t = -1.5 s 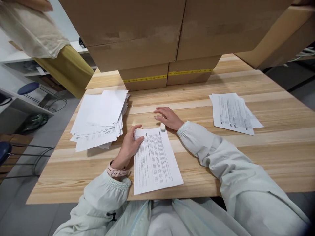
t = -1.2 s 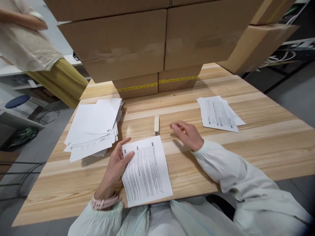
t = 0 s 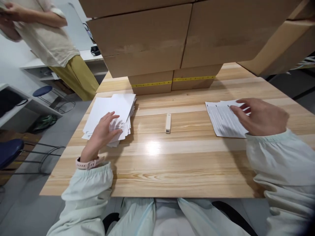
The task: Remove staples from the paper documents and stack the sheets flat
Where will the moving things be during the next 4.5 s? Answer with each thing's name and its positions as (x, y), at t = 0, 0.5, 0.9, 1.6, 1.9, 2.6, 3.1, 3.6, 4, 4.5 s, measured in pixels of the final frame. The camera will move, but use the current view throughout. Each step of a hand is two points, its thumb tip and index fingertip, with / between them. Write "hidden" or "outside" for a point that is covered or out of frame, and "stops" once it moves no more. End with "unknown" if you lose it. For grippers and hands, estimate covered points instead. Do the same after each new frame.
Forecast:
printed table sheets with torn corner: (121, 108) (119, 108) (119, 106) (173, 141) (174, 146) (175, 147) (174, 149) stops
left hand: (123, 128)/(120, 118) (118, 127)/(119, 121) (111, 120)/(113, 119) (145, 130)/(145, 120) (164, 145)/(154, 126) (164, 147)/(150, 127) (163, 144)/(151, 126) (160, 142)/(150, 125) (158, 142)/(154, 129) (161, 142)/(162, 144)
right hand: (231, 109)/(232, 104) (144, 129)/(143, 127) (140, 126)/(138, 125) (185, 131)/(181, 130) (184, 137)/(181, 134) (183, 138)/(181, 134) (183, 139)/(180, 136) (182, 140)/(179, 137) (181, 141)/(178, 138) (183, 143)/(189, 134)

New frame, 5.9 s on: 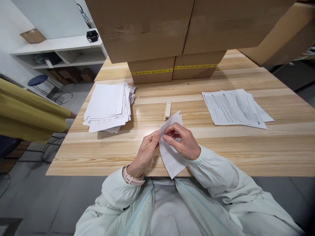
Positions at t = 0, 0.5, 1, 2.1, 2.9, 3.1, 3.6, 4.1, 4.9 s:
printed table sheets with torn corner: (172, 147) (172, 150) (171, 142) (180, 163) (168, 130) (167, 135) (171, 156) (180, 147) (181, 143)
left hand: (160, 131)/(170, 134) (161, 132)/(164, 143) (164, 136)/(162, 134) (168, 134)/(149, 112) (152, 132)/(153, 129) (156, 134)/(155, 130) (162, 139)/(164, 140) (166, 132)/(163, 135) (167, 125)/(165, 131)
right hand: (163, 137)/(166, 136) (162, 138)/(166, 138) (162, 140)/(162, 139) (170, 136)/(171, 139) (176, 137)/(172, 132) (174, 139)/(170, 136) (181, 146)/(178, 155) (192, 136)/(196, 147) (190, 123)/(195, 131)

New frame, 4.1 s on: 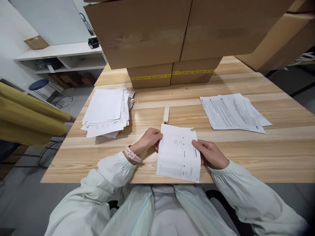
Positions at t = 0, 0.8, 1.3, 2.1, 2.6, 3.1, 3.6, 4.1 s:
printed table sheets with torn corner: (179, 153) (179, 149) (178, 149) (177, 157) (177, 156) (181, 158) (233, 107) (219, 114)
left hand: (165, 137)/(161, 140) (166, 130)/(163, 136) (165, 132)/(163, 136) (164, 132)/(162, 135) (165, 132)/(163, 135) (169, 139)/(166, 146) (194, 120)/(190, 124) (173, 125)/(173, 124)
right hand: (191, 142)/(194, 152) (188, 128)/(193, 136) (181, 103)/(179, 107) (154, 109)/(154, 110) (154, 109)/(154, 110) (203, 116)/(200, 109) (242, 108)/(239, 113) (243, 105)/(247, 101)

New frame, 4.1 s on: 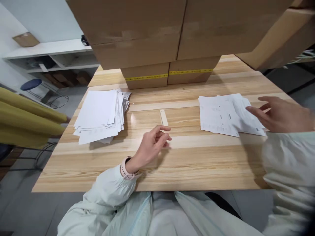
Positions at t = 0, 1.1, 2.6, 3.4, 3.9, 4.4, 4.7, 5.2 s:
printed form sheets: (97, 108) (86, 105) (113, 130) (172, 146) (173, 146) (162, 145) (177, 156) (170, 154)
left hand: (168, 132)/(169, 130) (82, 117)/(83, 106) (99, 136)/(110, 128) (162, 141)/(165, 143) (155, 140)/(157, 137) (153, 138)/(141, 120) (158, 142)/(157, 130) (153, 139)/(160, 136)
right hand: (241, 108)/(246, 103) (113, 111)/(111, 108) (148, 115)/(139, 117) (184, 142)/(192, 115) (194, 132)/(189, 128) (209, 121)/(202, 126) (190, 126)/(186, 128) (182, 129)/(183, 128)

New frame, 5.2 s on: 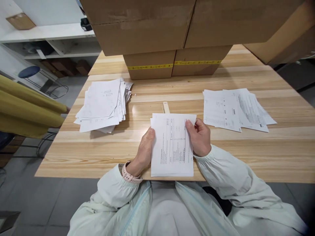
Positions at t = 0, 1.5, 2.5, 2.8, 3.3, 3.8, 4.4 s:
printed form sheets: (172, 145) (178, 133) (183, 151) (186, 149) (187, 144) (188, 143) (187, 139)
left hand: (156, 129)/(163, 127) (163, 137)/(161, 128) (162, 134)/(156, 130) (167, 136)/(162, 130) (163, 132)/(163, 126) (165, 146)/(177, 134) (161, 145)/(175, 137)
right hand: (186, 121)/(186, 121) (181, 138)/(180, 134) (189, 144)/(186, 143) (189, 141)/(189, 141) (191, 136)/(191, 138) (192, 136)/(193, 138) (194, 99)/(193, 105)

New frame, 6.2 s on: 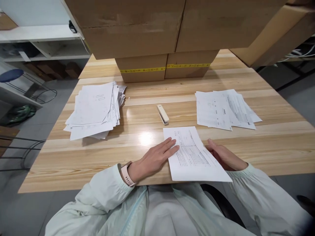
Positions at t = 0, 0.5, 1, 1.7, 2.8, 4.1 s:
printed form sheets: (192, 155) (207, 128) (218, 109) (215, 111) stops
white sheets with stamp marks: (94, 104) (94, 104) (94, 104) (94, 104) (93, 105) (171, 134)
left hand: (165, 154)/(180, 147) (169, 151)/(176, 136) (168, 150)/(175, 137) (108, 117)/(101, 112) (102, 122)/(101, 117) (151, 126)/(157, 125)

